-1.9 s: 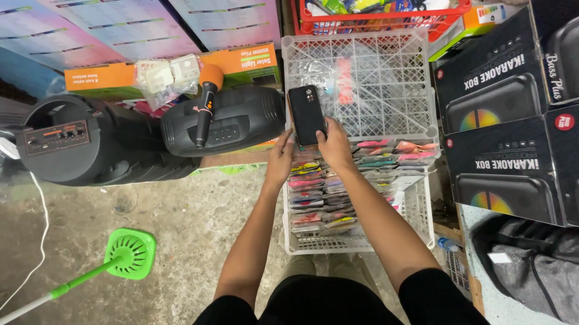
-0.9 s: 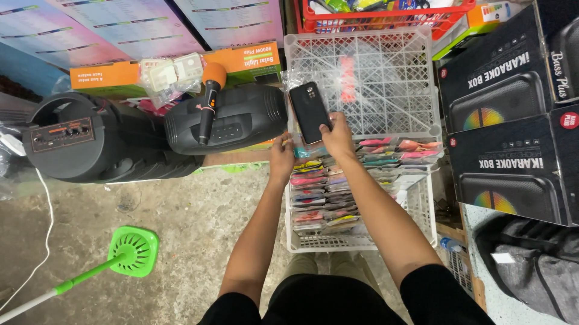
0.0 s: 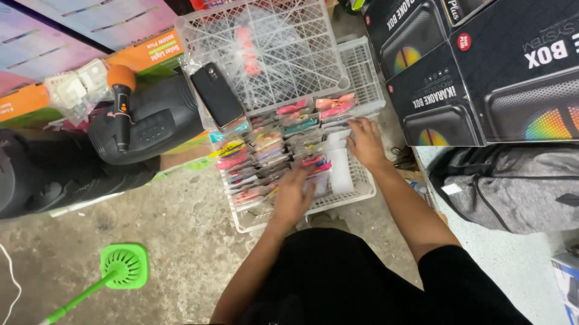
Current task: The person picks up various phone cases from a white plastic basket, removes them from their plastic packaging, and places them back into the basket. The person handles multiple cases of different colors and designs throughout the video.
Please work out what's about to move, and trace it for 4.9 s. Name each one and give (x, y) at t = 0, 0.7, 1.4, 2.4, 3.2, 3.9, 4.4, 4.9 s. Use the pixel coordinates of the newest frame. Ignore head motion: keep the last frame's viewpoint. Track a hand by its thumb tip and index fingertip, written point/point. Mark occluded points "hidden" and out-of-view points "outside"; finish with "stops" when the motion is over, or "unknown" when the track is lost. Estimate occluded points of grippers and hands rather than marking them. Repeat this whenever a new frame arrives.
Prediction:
black phone case with square camera cutout: hidden hidden (373, 141) (268, 177) (319, 172) (302, 188) (273, 164) (220, 104)
clear plastic sleeve with barcode label: hidden hidden (391, 127) (410, 112) (326, 175) (315, 172) (276, 165) (223, 105)
white foam insert: hidden hidden (374, 142) (268, 176) (318, 173) (317, 185) (295, 161) (295, 141)
left hand: (310, 182)/(307, 168) (369, 191)/(353, 184) (340, 175)/(333, 168) (238, 206)/(243, 208) (292, 204)/(279, 188) (294, 190)/(302, 185) (279, 184)/(280, 171) (217, 114)/(182, 97)
right hand: (348, 138)/(349, 119) (372, 137)/(369, 128) (413, 123)/(422, 114) (465, 114)/(449, 96) (355, 140)/(339, 137) (326, 152)/(319, 145) (296, 168)/(296, 162) (306, 144)/(303, 142)

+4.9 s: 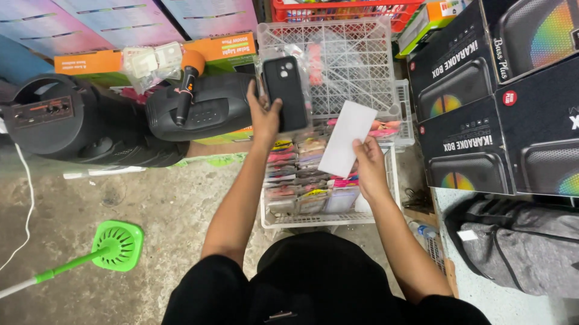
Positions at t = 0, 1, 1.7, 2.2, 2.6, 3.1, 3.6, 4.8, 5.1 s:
white foam insert: (347, 138) (393, 173) (369, 180) (369, 181) (369, 179) (368, 180) (373, 188) stops
glossy black phone case: hidden hidden hidden hidden hidden hidden (394, 140) (432, 136) (377, 138)
clear plastic sleeve with white header: hidden hidden hidden hidden hidden hidden (394, 138) (436, 128) (387, 131)
white foam insert: hidden hidden hidden hidden hidden hidden hidden (432, 136) (377, 138)
left hand: (280, 102)/(254, 80) (344, 133)/(340, 118) (385, 211)/(378, 195) (388, 207)/(376, 191) (389, 207)/(371, 188) (389, 208)/(367, 187) (394, 203)/(379, 185) (411, 185)/(401, 171) (355, 167)/(340, 155)
right hand: (358, 142)/(355, 141) (409, 171)/(412, 166) (384, 183)/(387, 174) (379, 183)/(375, 162) (374, 181)/(382, 160) (376, 185)/(381, 163) (397, 151)/(406, 134) (456, 130)/(467, 111) (409, 132)/(408, 119)

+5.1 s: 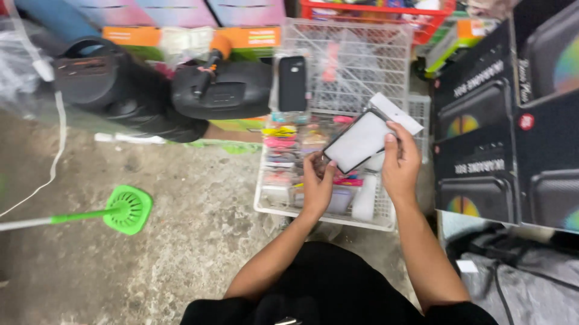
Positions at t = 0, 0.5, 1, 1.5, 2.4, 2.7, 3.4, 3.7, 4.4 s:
glossy black phone case: (358, 141) (328, 147) (330, 156) (281, 142) (330, 165) (332, 164) (317, 178) (315, 168) (305, 145)
clear plastic sleeve with white header: (368, 135) (337, 142) (339, 152) (412, 132) (333, 161) (334, 162) (321, 177) (314, 165) (301, 139)
white foam insert: (358, 141) (327, 148) (329, 156) (279, 142) (329, 166) (331, 165) (329, 179) (324, 164) (331, 150)
left hand: (335, 166)/(324, 153) (294, 171)/(294, 159) (300, 175)/(300, 173) (248, 164)/(248, 154) (299, 185)/(304, 174) (300, 186)/(294, 177) (312, 207)/(314, 175) (312, 189)/(310, 165) (294, 154)/(299, 129)
right hand: (385, 138)/(387, 126) (358, 141)/(358, 130) (356, 150)/(360, 137) (433, 141)/(442, 129) (361, 151)/(355, 146) (361, 150)/(357, 149) (342, 151)/(335, 146) (330, 155)/(343, 140) (329, 153)/(336, 147)

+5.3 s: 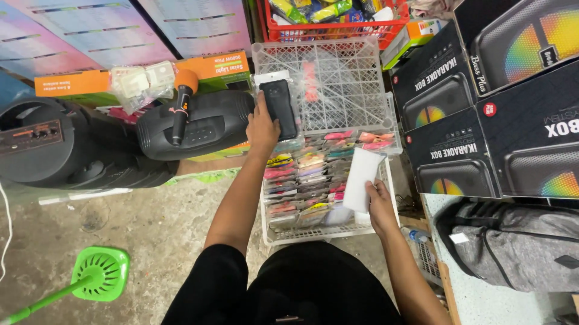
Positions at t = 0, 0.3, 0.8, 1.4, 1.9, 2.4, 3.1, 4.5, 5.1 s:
white foam insert: (362, 181) (381, 168) (400, 187) (394, 183) (371, 196) (366, 202) (373, 208) stops
translucent phone case with blue rim: hidden hidden hidden (391, 159) (391, 159) (391, 159) (388, 162) (369, 161) (339, 174)
clear plastic sleeve: hidden hidden hidden (391, 157) (391, 157) (391, 157) (387, 161) (376, 155) (365, 152)
white foam insert: hidden hidden hidden hidden hidden hidden hidden (367, 159) (338, 173)
left hand: (276, 123)/(258, 90) (320, 128)/(318, 118) (394, 201)/(389, 175) (395, 213)/(389, 191) (389, 224)/(375, 212) (386, 224)/(367, 211) (398, 217)/(389, 204) (330, 186)/(319, 168) (308, 196)/(295, 179)
right hand: (369, 183)/(365, 179) (388, 174)/(388, 170) (404, 192)/(405, 192) (401, 166)/(395, 160) (374, 182)/(369, 177) (369, 199)/(364, 183) (392, 166)/(399, 152) (410, 151)/(406, 143) (407, 144)/(392, 134)

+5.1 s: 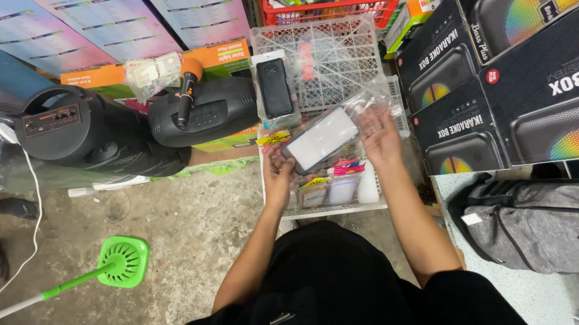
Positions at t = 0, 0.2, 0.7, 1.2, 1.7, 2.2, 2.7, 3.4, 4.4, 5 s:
translucent phone case with blue rim: (322, 140) (308, 142) (336, 122) (337, 142) (328, 147) (315, 126) (322, 100) (315, 82) (321, 77) (321, 77)
clear plastic sleeve: (348, 120) (382, 100) (340, 123) (337, 138) (329, 144) (314, 123) (319, 93) (313, 75) (323, 75) (323, 75)
white foam insert: (322, 140) (308, 142) (336, 122) (338, 139) (332, 144) (319, 124) (329, 97) (318, 76) (392, 122) (383, 167)
left hand: (293, 160)/(281, 146) (281, 165)/(274, 146) (310, 151)/(299, 132) (317, 162)/(308, 143) (319, 150)/(325, 150) (310, 133)/(312, 128) (313, 113)/(290, 90) (302, 104)/(292, 82) (378, 148)/(376, 124) (390, 193)/(379, 179)
right hand: (388, 109)/(374, 102) (423, 100)/(411, 87) (373, 110)/(362, 107) (359, 120)/(353, 115) (343, 122)/(339, 120) (329, 131)/(328, 133) (342, 107)/(340, 107) (325, 83)/(327, 87) (401, 125)/(404, 115) (381, 152)/(377, 146)

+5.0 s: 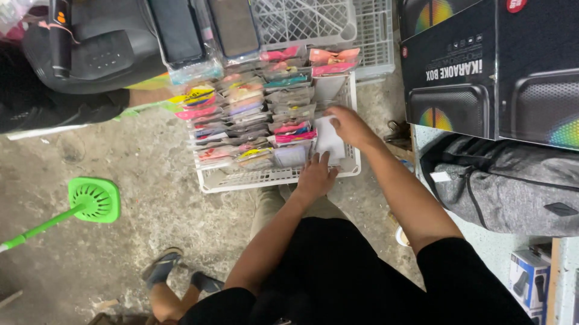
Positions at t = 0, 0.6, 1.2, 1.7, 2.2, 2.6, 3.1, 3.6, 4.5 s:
brown phone case with white insert: (331, 87) (331, 87) (330, 94) (334, 90) (364, 82) (317, 97) (290, 123) (286, 122) (258, 103)
clear plastic sleeve with pink header: (333, 78) (333, 78) (332, 85) (338, 83) (382, 67) (333, 84) (302, 112) (297, 112) (317, 78)
left hand: (337, 169)/(328, 150) (339, 169)/(324, 153) (345, 112)/(324, 93) (339, 110)/(320, 94) (316, 125)/(309, 107) (266, 139)/(269, 123) (251, 157)/(247, 160) (242, 167)/(230, 135) (215, 151)/(202, 124)
right hand: (331, 119)/(326, 111) (332, 136)/(325, 117) (343, 88)/(364, 66) (350, 87)/(354, 76) (408, 74)/(420, 52) (375, 91)/(372, 65) (339, 104)/(314, 80) (335, 98)/(309, 74) (360, 61)/(330, 45)

